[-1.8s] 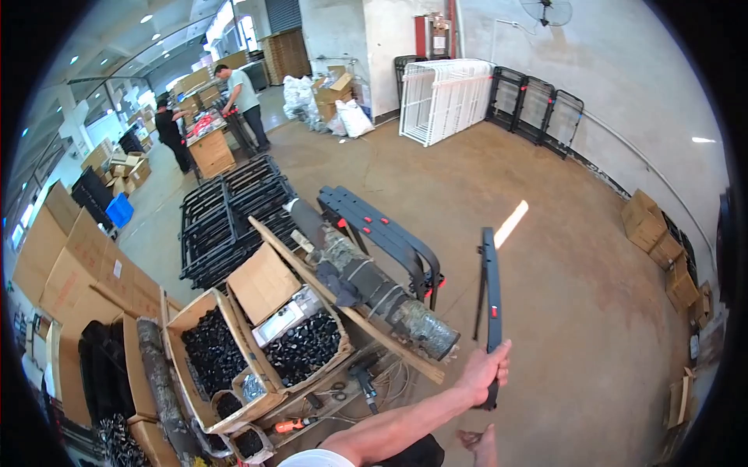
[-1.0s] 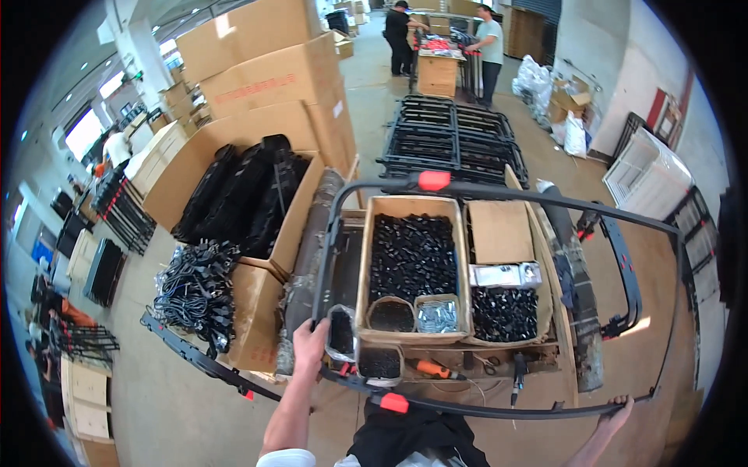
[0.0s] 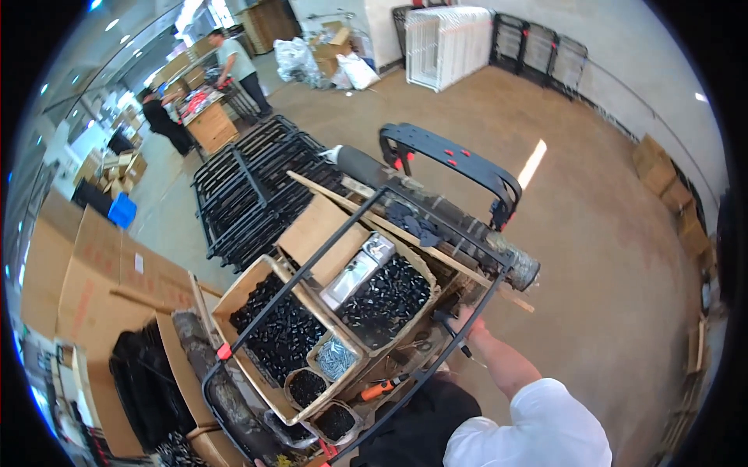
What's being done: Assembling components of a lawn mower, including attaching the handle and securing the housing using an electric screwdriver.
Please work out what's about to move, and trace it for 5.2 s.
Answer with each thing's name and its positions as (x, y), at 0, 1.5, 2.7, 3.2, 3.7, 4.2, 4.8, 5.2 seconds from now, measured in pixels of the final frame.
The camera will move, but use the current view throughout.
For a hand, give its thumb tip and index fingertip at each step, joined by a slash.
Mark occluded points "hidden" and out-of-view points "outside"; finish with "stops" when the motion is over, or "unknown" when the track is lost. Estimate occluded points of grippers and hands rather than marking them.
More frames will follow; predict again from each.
black tubular handle frame with red clips: (298, 277) (314, 271) stops
black pneumatic drill with air hose: (450, 326) (542, 246) (542, 248) (408, 169) (388, 144) (390, 146) (388, 150) (361, 146)
left hand: (254, 461)/(246, 464) (541, 241)/(545, 239) (547, 233)/(550, 232) (406, 151)/(411, 152) (384, 130)/(390, 132) (385, 133)/(390, 134) (364, 172)/(369, 174) (342, 287)/(356, 284)
right hand: (449, 320)/(459, 312) (542, 264)/(548, 265) (543, 272)/(549, 270) (415, 183)/(425, 183) (393, 159)/(402, 157) (392, 160)/(403, 160) (397, 167)/(404, 170) (370, 163)/(381, 158)

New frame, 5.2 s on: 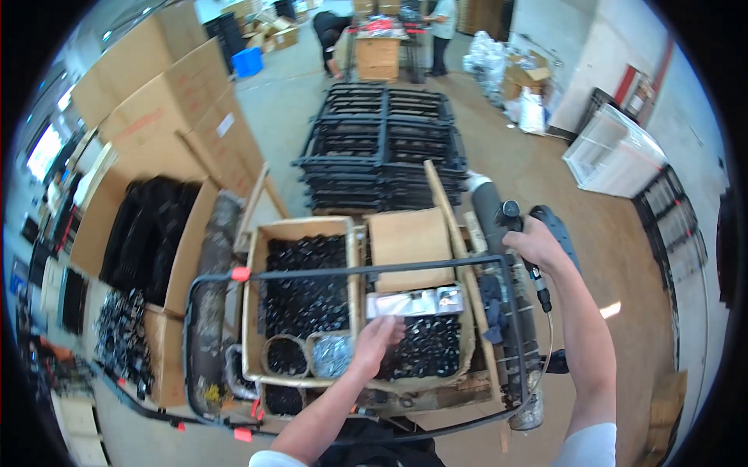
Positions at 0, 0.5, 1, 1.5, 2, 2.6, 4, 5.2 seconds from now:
black pneumatic drill with air hose: (513, 222) (272, 334) (255, 330) (255, 323) (254, 318) (250, 319) (263, 321) (266, 316)
left hand: (389, 319)/(401, 323) (273, 325)/(283, 333) (252, 317)/(260, 327) (255, 314)/(255, 319) (256, 310)/(249, 311) (257, 316)/(247, 318) (268, 318)/(256, 320) (269, 311)/(254, 312)
right hand: (506, 242)/(514, 241) (285, 367)/(275, 331) (260, 353)/(261, 323) (260, 350)/(263, 317) (259, 346)/(258, 322) (257, 350)/(256, 330) (270, 352)/(276, 323) (272, 347)/(277, 310)

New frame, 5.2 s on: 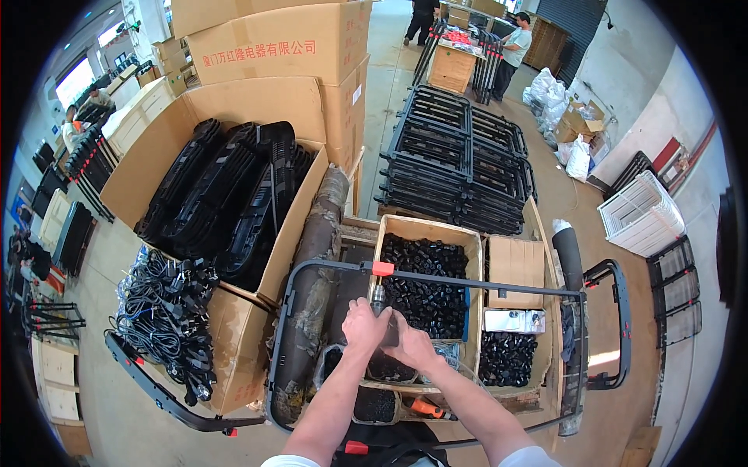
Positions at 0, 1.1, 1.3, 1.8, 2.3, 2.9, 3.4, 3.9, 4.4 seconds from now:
black pneumatic drill with air hose: (383, 315) (382, 321) (381, 328) (369, 444) outside (339, 462) (338, 457) (336, 461) (349, 466)
left hand: (389, 311)/(367, 309) (391, 315)/(368, 311) (388, 320)/(366, 317) (381, 442)/(371, 435) (348, 466)/(346, 465) (347, 460)/(342, 460) (348, 455)/(339, 451) (345, 457)/(338, 453) (356, 463)/(352, 465)
right hand: (386, 350)/(397, 311) (385, 354)/(390, 330) (382, 358)/(387, 334) outside/(386, 448) outside outside/(355, 463) outside/(352, 465) outside outside

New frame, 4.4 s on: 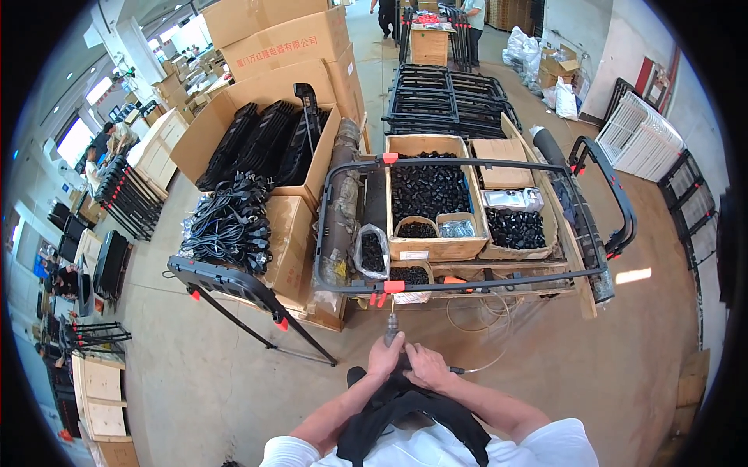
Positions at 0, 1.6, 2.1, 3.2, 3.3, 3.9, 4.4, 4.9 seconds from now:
black pneumatic drill with air hose: (394, 336) (398, 332) (398, 354) (532, 286) (536, 292) stops
small black plastic clip: hidden hidden hidden hidden hidden hidden (568, 243) (599, 273)
left hand: (400, 335)/(398, 345) (407, 327)/(399, 336) (411, 351)/(409, 362) (494, 245)/(495, 242) (496, 243)/(497, 238) (551, 163)/(547, 159) (555, 168)/(559, 166) (552, 167)/(555, 162)
right hand: (405, 373)/(406, 348) (413, 366)/(411, 343) (418, 384)/(416, 360) (529, 305)/(536, 293) (534, 316)/(535, 310) (514, 250)/(511, 248) (567, 246)/(565, 239) (595, 277)/(599, 271)

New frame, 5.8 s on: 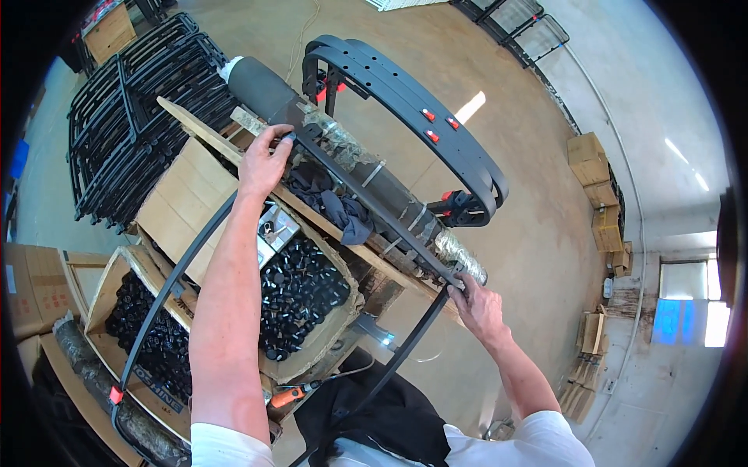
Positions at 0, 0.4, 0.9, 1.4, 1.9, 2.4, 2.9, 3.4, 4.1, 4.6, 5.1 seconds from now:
small black plastic clip: (286, 138) (287, 137) (291, 137) (290, 138) (290, 141) (302, 139) (292, 138) hidden hidden hidden hidden
small black plastic clip: (456, 284) (455, 293) (461, 278) (458, 294) (470, 293) (453, 284) hidden hidden hidden hidden hidden
left hand: (289, 140)/(288, 127) (285, 140)/(284, 129) (293, 139)/(290, 129) (295, 139)/(292, 129) (297, 138)/(293, 128) (312, 140)/(284, 109) (284, 139)/(259, 101) (314, 138)/(304, 134) (137, 404)/(131, 398) outside outside
right hand: (451, 292)/(458, 279) (451, 301)/(463, 287) (451, 285)/(468, 278) (459, 300)/(474, 296) (475, 307)/(475, 293) (447, 290)/(465, 294) (447, 290)/(464, 295) (452, 293)/(468, 284) (460, 265)/(474, 258) (396, 329)/(415, 309) (335, 411)/(349, 390)

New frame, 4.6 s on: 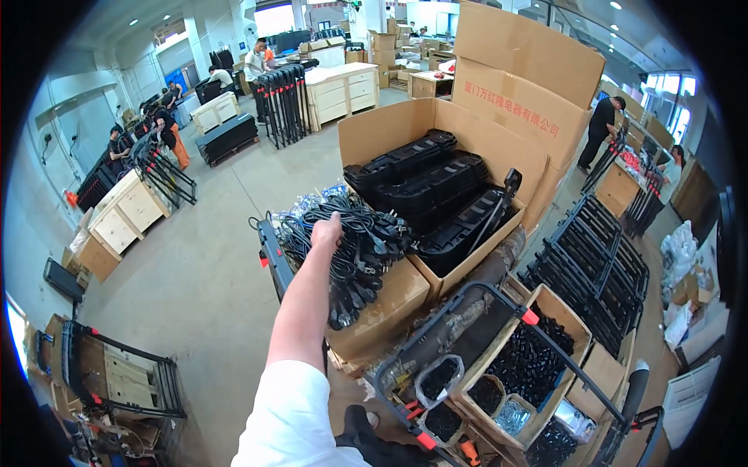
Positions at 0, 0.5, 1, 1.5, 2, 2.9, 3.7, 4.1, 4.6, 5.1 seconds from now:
black power cord with colored wire ends: (333, 219) (312, 197) (291, 170) (472, 313) (529, 361) (520, 380) outside outside outside outside
left hand: (336, 213)/(338, 234) (337, 210)/(339, 219) (307, 178)/(309, 187) (455, 341)/(452, 353) (499, 389)/(490, 375) (519, 391)/(518, 404) outside outside outside outside
right hand: outside outside (509, 456)/(520, 458) (530, 351)/(520, 340) (525, 370)/(527, 384) (562, 372)/(547, 377) (596, 398)/(586, 403) outside outside outside

